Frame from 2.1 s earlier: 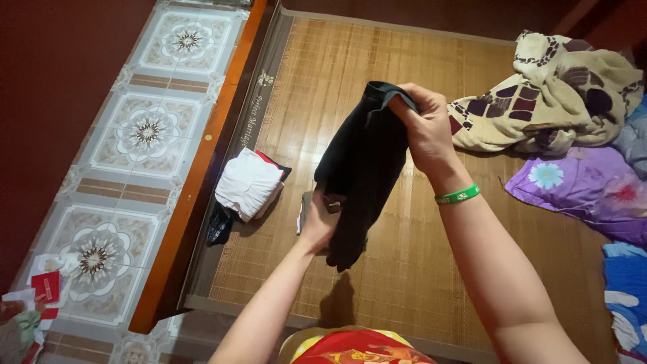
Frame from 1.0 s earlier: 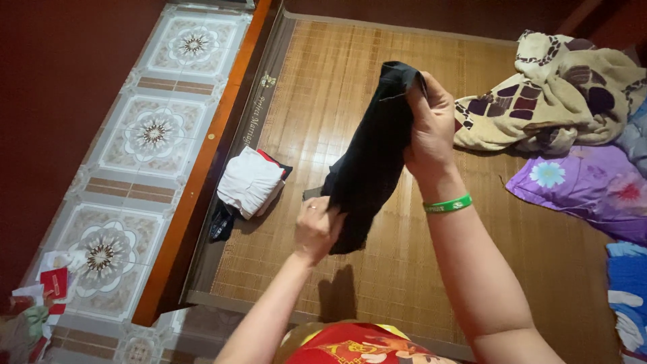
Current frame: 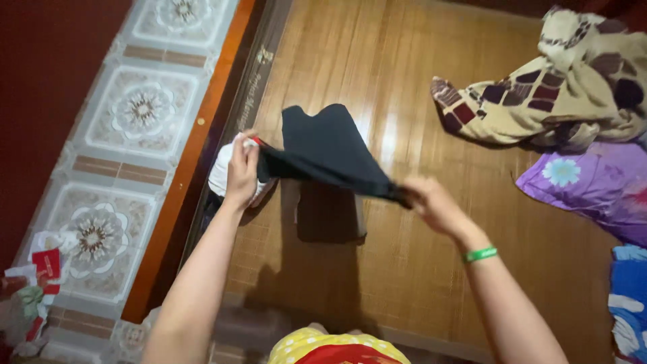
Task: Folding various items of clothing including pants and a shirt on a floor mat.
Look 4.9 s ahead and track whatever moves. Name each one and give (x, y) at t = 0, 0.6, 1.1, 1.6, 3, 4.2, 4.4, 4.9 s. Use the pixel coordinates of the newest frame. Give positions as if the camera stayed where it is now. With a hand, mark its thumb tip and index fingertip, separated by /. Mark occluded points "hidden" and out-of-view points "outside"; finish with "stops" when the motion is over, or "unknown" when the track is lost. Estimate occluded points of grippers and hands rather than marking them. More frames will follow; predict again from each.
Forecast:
black pants: (326, 154) (338, 196) (339, 189) (342, 185) (338, 193) (318, 194) stops
white shirt: (224, 172) (224, 172) (224, 172) (224, 172) (224, 172) (297, 179) (327, 190) (368, 198)
left hand: (255, 147)/(255, 136) (329, 213)/(335, 210) (335, 212)/(338, 223) (328, 236)/(334, 216) (342, 216)/(335, 200) (320, 215)/(321, 212) (329, 237)/(329, 230) (331, 182)/(335, 167)
right hand: (408, 201)/(391, 193) (357, 280)/(355, 276) (366, 187)/(365, 182) (364, 232)/(361, 211) (343, 220)/(351, 201) (313, 178)/(305, 184) (335, 178)/(327, 181) (402, 208)/(395, 202)

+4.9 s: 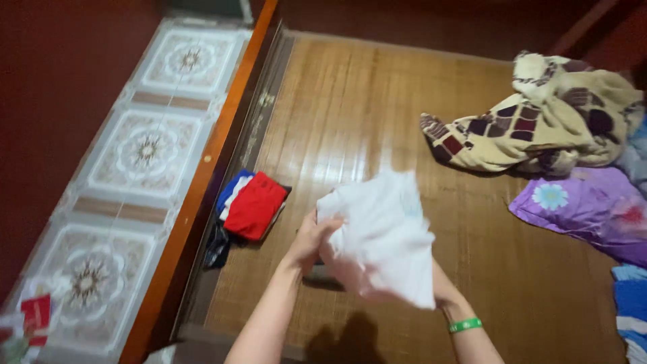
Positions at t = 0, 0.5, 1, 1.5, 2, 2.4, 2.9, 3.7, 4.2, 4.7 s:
white shirt: (379, 235) (407, 217) (378, 209) (382, 212) (372, 233) (351, 241) (381, 229) (347, 277) (354, 287) (349, 283)
left hand: (339, 221)/(341, 202) (345, 234)/(353, 206) (359, 208)/(347, 171) (349, 196)/(332, 170) (324, 192)/(328, 171) (353, 180)/(373, 174) (362, 193)/(375, 179) (381, 215)/(382, 209) (374, 227)/(372, 223) (363, 229)/(359, 220)
right hand: (417, 244)/(407, 236) (438, 198)/(421, 184) (424, 175)/(425, 161) (438, 186)/(443, 175) (403, 257)/(400, 219) (446, 192)/(451, 164) (482, 157)/(464, 144) (390, 223)/(383, 215) (378, 236)/(369, 240) (371, 239)/(362, 248)

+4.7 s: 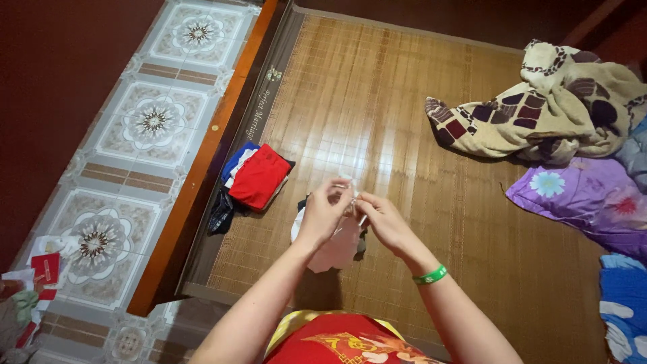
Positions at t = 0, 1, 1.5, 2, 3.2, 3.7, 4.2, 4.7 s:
white shirt: (335, 241) (331, 233) (333, 221) (332, 225) (341, 234) (340, 238) (341, 244) (329, 230)
left hand: (350, 191)/(348, 183) (334, 172)/(335, 174) (324, 188)/(325, 212) (339, 197)/(333, 198) (344, 203)/(335, 217) (354, 205)/(346, 209) (353, 203)/(345, 207) (312, 208)/(327, 195)
right hand: (357, 201)/(349, 210) (349, 206)/(346, 219) (353, 205)/(351, 218) (338, 215)/(338, 221) (355, 217)/(354, 222) (355, 211)/(350, 217) (351, 215)/(349, 227) (364, 194)/(368, 210)

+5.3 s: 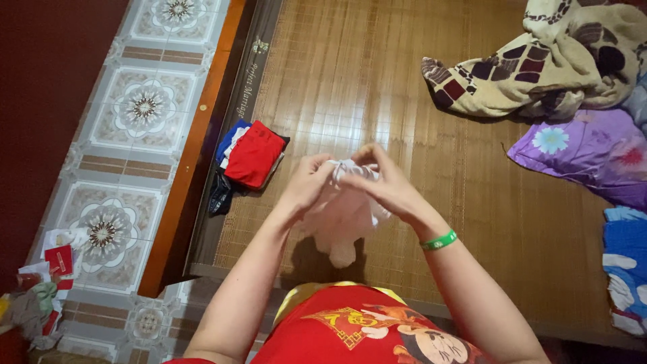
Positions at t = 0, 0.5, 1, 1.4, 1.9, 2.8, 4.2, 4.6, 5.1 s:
white shirt: (340, 212) (338, 212) (339, 192) (337, 192) (345, 206) (340, 191) (346, 180) (330, 194) (367, 171)
left hand: (335, 164)/(340, 177) (330, 199)/(327, 191) (327, 167)/(337, 156) (314, 175)/(318, 160) (333, 179)/(326, 160) (297, 159)/(340, 152) (289, 162)/(301, 152) (338, 138)/(343, 147) (316, 162)/(320, 154)
right hand: (347, 175)/(357, 167) (379, 162)/(372, 169) (359, 189)/(371, 154) (379, 161)/(365, 160) (372, 180)/(365, 166) (378, 177)/(360, 188) (447, 129)/(452, 115) (358, 189)/(363, 139) (420, 150)/(399, 126)

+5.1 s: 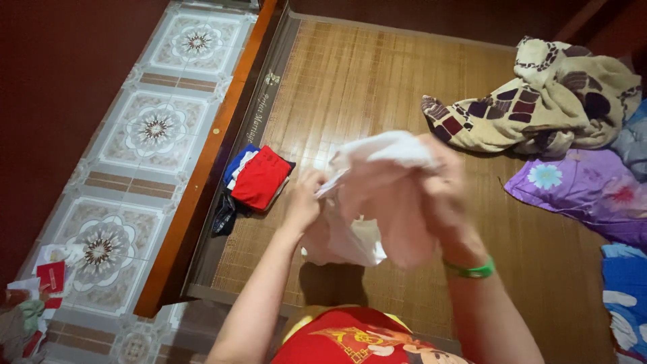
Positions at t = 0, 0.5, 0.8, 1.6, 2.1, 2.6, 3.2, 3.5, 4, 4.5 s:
white shirt: (372, 197) (355, 206) (344, 217) (342, 210) (347, 198) (358, 200) (350, 196) (343, 199) (340, 166) (359, 155)
left hand: (322, 189)/(326, 182) (305, 182)/(319, 178) (355, 198)/(356, 181) (333, 185)/(362, 166) (316, 173)/(334, 171) (310, 196)/(325, 189) (326, 163)/(326, 143) (303, 165)/(315, 152) (359, 166)/(333, 129) (324, 156)/(343, 148)
right hand: (422, 176)/(403, 155) (415, 190)/(430, 164) (371, 198)/(357, 189) (406, 173)/(395, 181) (403, 175)/(393, 166) (439, 169)/(427, 168) (441, 190)/(430, 186) (450, 185)/(454, 169) (386, 118)/(371, 60) (395, 128)/(420, 96)

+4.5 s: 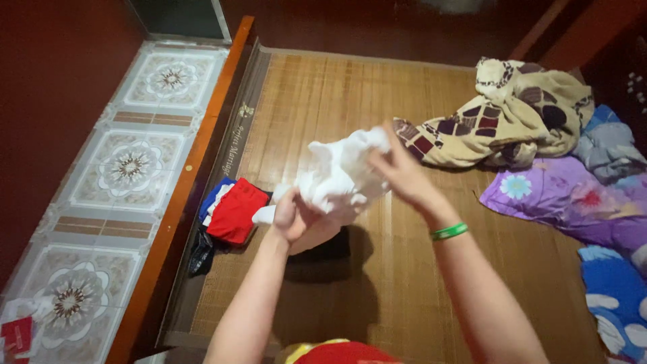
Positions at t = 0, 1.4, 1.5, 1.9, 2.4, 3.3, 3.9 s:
white shirt: (336, 182) (335, 218) (343, 219) (349, 230) (329, 225) (316, 218) (332, 222)
left hand: (303, 185)/(321, 176) (316, 176)/(342, 175) (328, 181)/(352, 176) (351, 209)/(357, 192) (286, 227)/(288, 217) (342, 224)/(353, 211) (250, 195)/(254, 195)
right hand: (366, 156)/(388, 125) (360, 224)/(348, 217) (342, 237)/(335, 227) (340, 230)/(334, 221) (403, 193)/(395, 194) (342, 222)/(338, 217) (408, 193)/(402, 196)

